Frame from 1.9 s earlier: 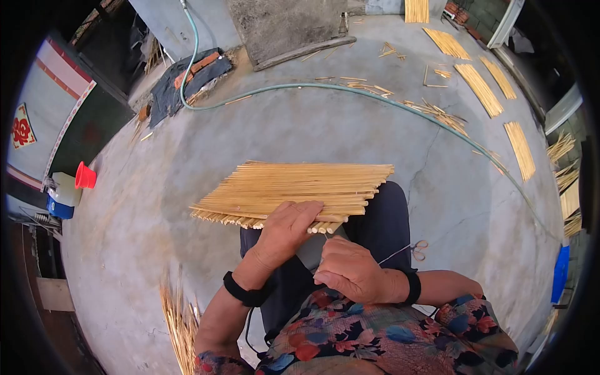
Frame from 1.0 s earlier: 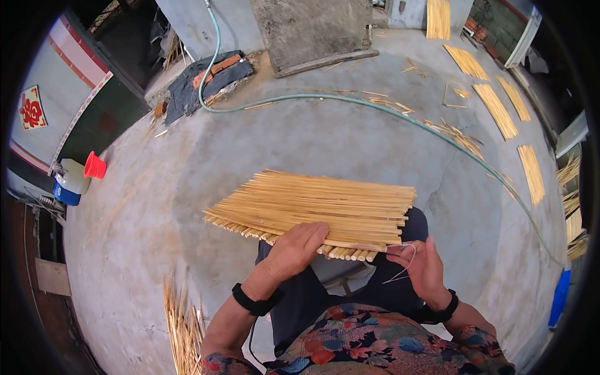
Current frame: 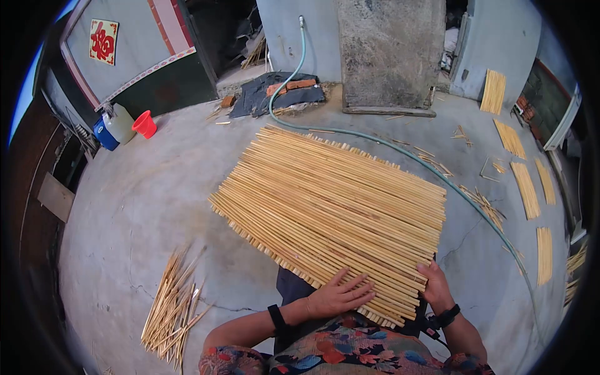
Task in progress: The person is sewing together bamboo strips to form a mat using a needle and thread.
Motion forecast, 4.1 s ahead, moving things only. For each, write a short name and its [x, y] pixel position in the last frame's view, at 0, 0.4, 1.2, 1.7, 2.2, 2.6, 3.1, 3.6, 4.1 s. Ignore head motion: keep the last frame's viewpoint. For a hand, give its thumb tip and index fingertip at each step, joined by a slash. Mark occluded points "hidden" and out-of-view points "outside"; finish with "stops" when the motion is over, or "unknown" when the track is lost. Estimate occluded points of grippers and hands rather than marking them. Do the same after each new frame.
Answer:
bamboo strip mat: [336, 214] [333, 213] [341, 215] [332, 218] [327, 223] [331, 225] [332, 223] stops

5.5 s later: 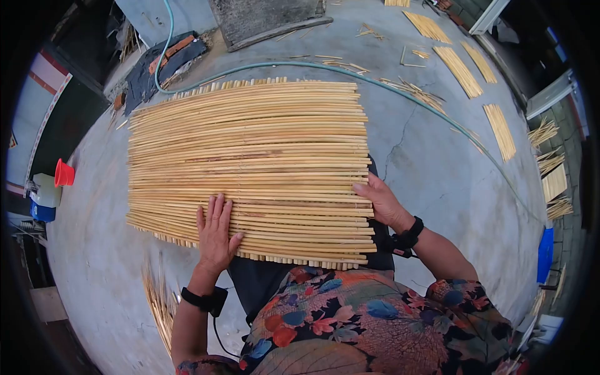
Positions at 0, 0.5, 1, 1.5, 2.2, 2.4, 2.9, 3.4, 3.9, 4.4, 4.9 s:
bamboo strip mat: [248, 172] [239, 173] [240, 172] [239, 174] [231, 176] [228, 176] [233, 172] [238, 172] [242, 168] stops
left hand: [243, 231]/[229, 199] [237, 222]/[221, 192] [238, 214]/[226, 185] [238, 215]/[232, 187] [256, 234]/[250, 198] [261, 238]/[254, 202] [286, 243]/[283, 204] [267, 175]/[258, 141] [264, 165]/[256, 133] [253, 146]/[243, 120] [253, 138]/[244, 118]

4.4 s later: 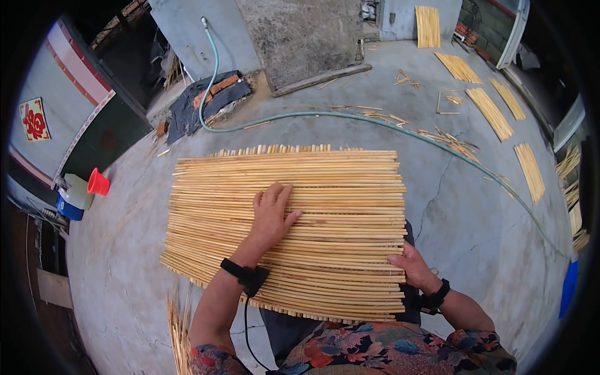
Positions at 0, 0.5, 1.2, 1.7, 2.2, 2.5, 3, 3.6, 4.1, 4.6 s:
bamboo strip mat: [288, 228] [290, 229] [296, 228] [298, 230] [284, 239] [277, 242] [274, 243] [288, 258] [308, 227] [314, 217]
left hand: [297, 210]/[289, 184] [298, 202]/[291, 182] [317, 224]/[309, 192] [320, 315]/[330, 284] [313, 323]/[328, 305] [316, 321]/[331, 303] [326, 322]/[337, 303] [321, 318]/[331, 301] [283, 240]/[282, 224] [295, 216]/[292, 199]

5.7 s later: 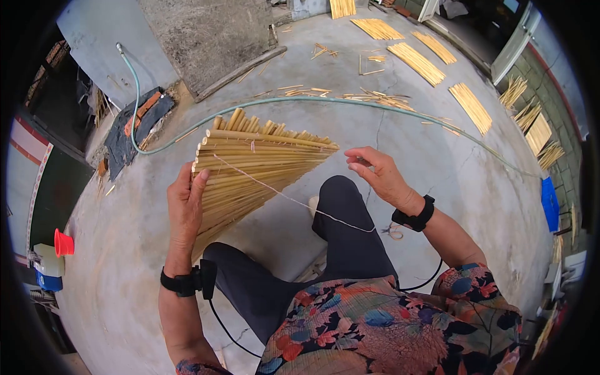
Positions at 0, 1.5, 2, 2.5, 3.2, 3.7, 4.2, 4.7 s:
bamboo strip mat: [246, 178] [217, 173] [197, 173] [197, 176] [213, 171] [216, 168] [227, 161] [254, 183]
needle with pale thread: [300, 203] [339, 165] [333, 179] [295, 202] [291, 205] [281, 210] [242, 186] [267, 188]
left hand: [208, 169]/[208, 163] [143, 169]/[148, 162] [125, 172]/[128, 167] [141, 175]/[142, 166] [157, 176]/[157, 164] [159, 175]/[160, 164] [190, 173]/[184, 160] [238, 184]/[232, 168]
right hand: [355, 162]/[350, 145] [446, 181]/[443, 184] [469, 199]/[468, 201] [402, 214]/[401, 211] [363, 261]/[360, 256] [379, 218]/[373, 219] [294, 218]/[287, 200] [286, 207]/[281, 197]

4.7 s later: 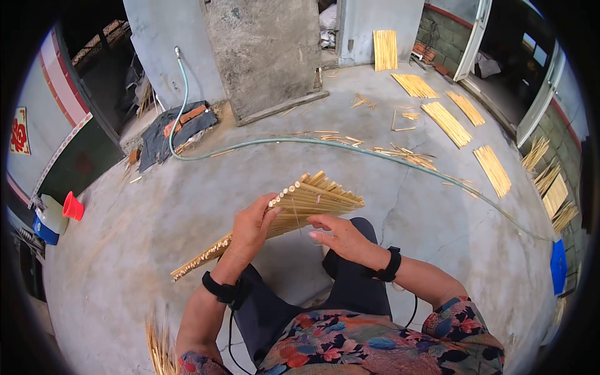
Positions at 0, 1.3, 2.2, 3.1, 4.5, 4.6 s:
bamboo strip mat: [289, 211] [279, 233] stops
needle with pale thread: [297, 217] [318, 268] [349, 221] [369, 260] [299, 276] [305, 269]
left hand: [277, 208]/[275, 194] [310, 253]/[327, 241] [198, 217]/[210, 226] [223, 251]/[225, 245] [289, 278]/[288, 277] [284, 277]/[284, 277]
right hand: [312, 236]/[309, 227] [324, 298]/[315, 293] [464, 210]/[464, 214] [429, 244]/[427, 239] [321, 277]/[324, 269] [337, 266]/[340, 258]

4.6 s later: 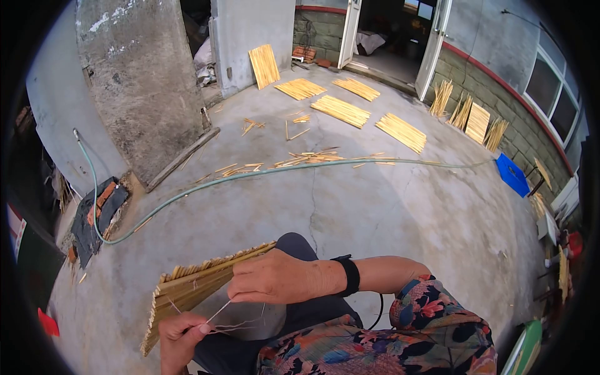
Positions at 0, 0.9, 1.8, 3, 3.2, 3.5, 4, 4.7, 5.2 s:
bamboo strip mat: [194, 289] [194, 289] [180, 296] [168, 257] [168, 261] [172, 262] [168, 250] stops
needle with pale thread: [218, 312] [251, 266] [214, 322] [175, 243] [153, 260] [157, 260] [154, 254] [153, 248] [155, 249]
left hand: [208, 325]/[209, 325] [213, 326]/[213, 321] [239, 364]/[236, 359] [148, 253]/[143, 246] [148, 256]/[144, 247] [151, 268]/[150, 254] [144, 249]/[143, 245] stops
right hand: [241, 300]/[241, 293] [296, 201]/[291, 202] [218, 281]/[215, 276] [188, 236]/[184, 232] [164, 261]/[161, 256] [163, 261]/[160, 256] [166, 258]/[163, 259] [166, 255]/[158, 246] [169, 252]/[162, 246]

